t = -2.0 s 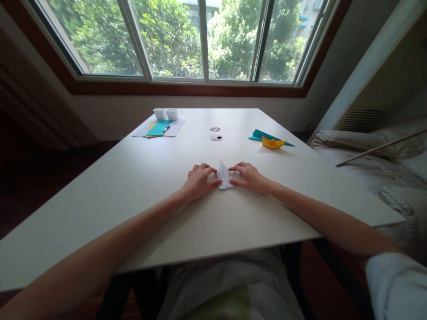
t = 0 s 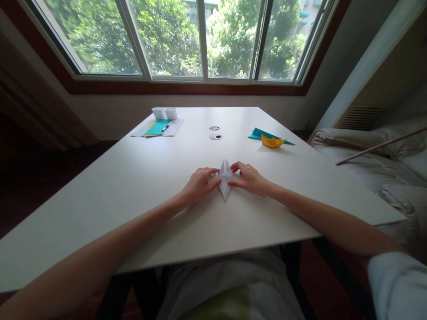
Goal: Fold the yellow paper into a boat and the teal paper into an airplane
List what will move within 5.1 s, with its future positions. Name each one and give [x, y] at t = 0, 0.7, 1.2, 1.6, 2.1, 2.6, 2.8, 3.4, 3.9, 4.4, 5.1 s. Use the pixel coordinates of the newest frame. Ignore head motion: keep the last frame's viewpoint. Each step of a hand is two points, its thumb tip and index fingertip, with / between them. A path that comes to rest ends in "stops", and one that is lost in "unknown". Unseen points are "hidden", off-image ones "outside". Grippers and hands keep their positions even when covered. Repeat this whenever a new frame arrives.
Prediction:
white paper crane: [225, 180] [229, 162] [227, 184] [225, 185] [225, 178] [224, 177] [224, 179] [223, 181] [223, 182] [222, 181] [224, 178]
left hand: [221, 180]/[221, 173] [220, 173]/[218, 165] [219, 184]/[223, 183] [217, 184]/[222, 185] [219, 179]/[221, 176] [218, 178]/[222, 174] [215, 179]/[225, 179] [210, 182]/[223, 179] [213, 185]/[223, 178] [214, 184]/[222, 181] [220, 169]/[219, 170]
right hand: [228, 183]/[230, 171] [232, 167]/[230, 165] [234, 179]/[226, 178] [237, 186]/[227, 180] [231, 177]/[229, 180] [230, 177]/[224, 173] [229, 178]/[224, 175] [230, 187]/[222, 176] [231, 189]/[221, 183] [230, 186]/[225, 187] [231, 168]/[230, 164]

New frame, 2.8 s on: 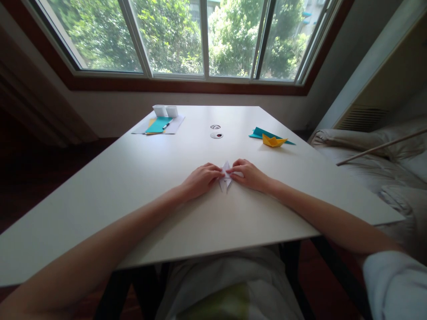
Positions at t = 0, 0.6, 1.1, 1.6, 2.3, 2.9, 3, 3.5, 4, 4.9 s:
left hand: [217, 176]/[227, 177] [212, 180]/[225, 177] [215, 182]/[225, 176] [216, 182]/[224, 179] [223, 167]/[222, 168] [222, 173]/[223, 172] [222, 173]/[223, 172] [223, 168]/[220, 163] [218, 167]/[208, 153] [224, 181]/[223, 185]
right hand: [231, 176]/[225, 173] [232, 185]/[224, 174] [233, 187]/[223, 180] [232, 184]/[227, 185] [234, 165]/[233, 162] [231, 171]/[231, 168] [231, 172]/[230, 170] [231, 171]/[228, 168] [231, 170]/[228, 161] [232, 181]/[231, 185]

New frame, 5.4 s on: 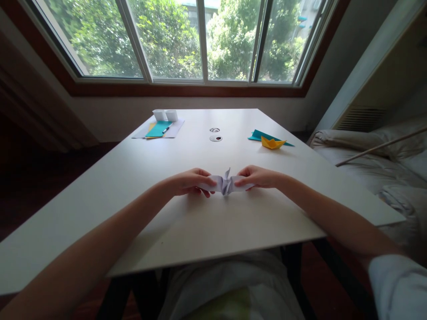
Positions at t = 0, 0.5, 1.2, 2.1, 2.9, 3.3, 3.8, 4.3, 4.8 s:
white paper crane: [226, 184] [227, 185] [226, 174] [227, 177] [227, 178] [224, 178] [220, 180] stops
left hand: [218, 184]/[216, 188] [218, 186]/[214, 190] [219, 171]/[215, 170] [217, 175]/[215, 178] [220, 175]/[220, 174] [226, 180]/[223, 175] [226, 179]/[226, 177] [229, 177]/[226, 177] [227, 173]/[226, 170]
right hand: [237, 185]/[237, 188] [237, 186]/[240, 187] [229, 181]/[226, 180] [237, 175]/[236, 175] [234, 173]/[231, 169] [232, 173]/[230, 171] [236, 170]/[226, 160] [235, 173]/[230, 170] [233, 173]/[229, 172]

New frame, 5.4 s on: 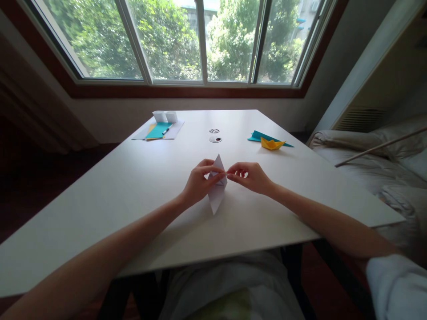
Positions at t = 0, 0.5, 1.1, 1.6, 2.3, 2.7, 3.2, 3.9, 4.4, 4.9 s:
white paper crane: [218, 183] [217, 184] [224, 185] [224, 173] [227, 176] [229, 175] [232, 173] [286, 149] [290, 150] [290, 150]
left hand: [224, 175]/[226, 174] [225, 175]/[225, 176] [223, 174]/[221, 175] [216, 169]/[214, 168] [213, 175]/[210, 171] [215, 177]/[212, 171] [221, 176]/[216, 173] [212, 166]/[208, 167] [212, 167]/[209, 168] [210, 173]/[208, 166]
right hand: [229, 177]/[228, 175] [231, 177]/[230, 178] [233, 172]/[230, 171] [235, 177]/[238, 182] [240, 171]/[238, 170] [242, 170]/[240, 166] [235, 172]/[240, 173] [289, 148]/[293, 149] [292, 143]/[295, 145] [255, 150]/[251, 144]

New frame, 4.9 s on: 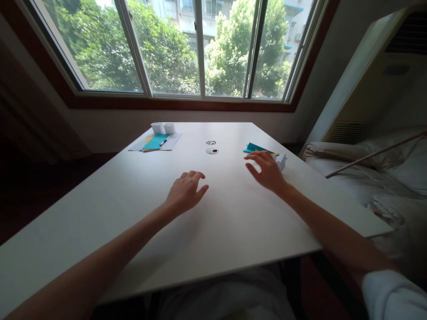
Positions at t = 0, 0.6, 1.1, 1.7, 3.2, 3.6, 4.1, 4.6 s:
right hand: [248, 164]/[245, 159] [225, 197]/[226, 179] unknown

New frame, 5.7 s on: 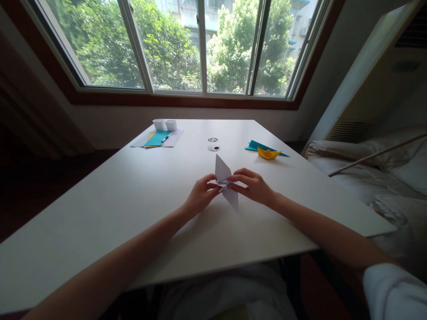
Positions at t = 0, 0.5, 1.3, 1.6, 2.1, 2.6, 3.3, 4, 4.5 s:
white paper crane: [225, 181] [228, 183] [226, 181] [223, 177] [225, 178] [229, 163] [234, 163] [230, 165] [225, 179]
left hand: [226, 187]/[224, 181] [229, 187]/[226, 183] [224, 187]/[221, 174] [223, 182]/[219, 177] [220, 182]/[224, 177] [210, 173]/[207, 173] [209, 171]/[211, 174] [219, 176]/[218, 170] [226, 185]/[224, 181]
right hand: [232, 187]/[227, 182] [231, 186]/[228, 185] [231, 178]/[228, 175] [234, 181]/[237, 167] [235, 180]/[231, 179] [244, 167]/[245, 166] [246, 163]/[248, 160] [242, 174]/[239, 173] [234, 184]/[230, 182]

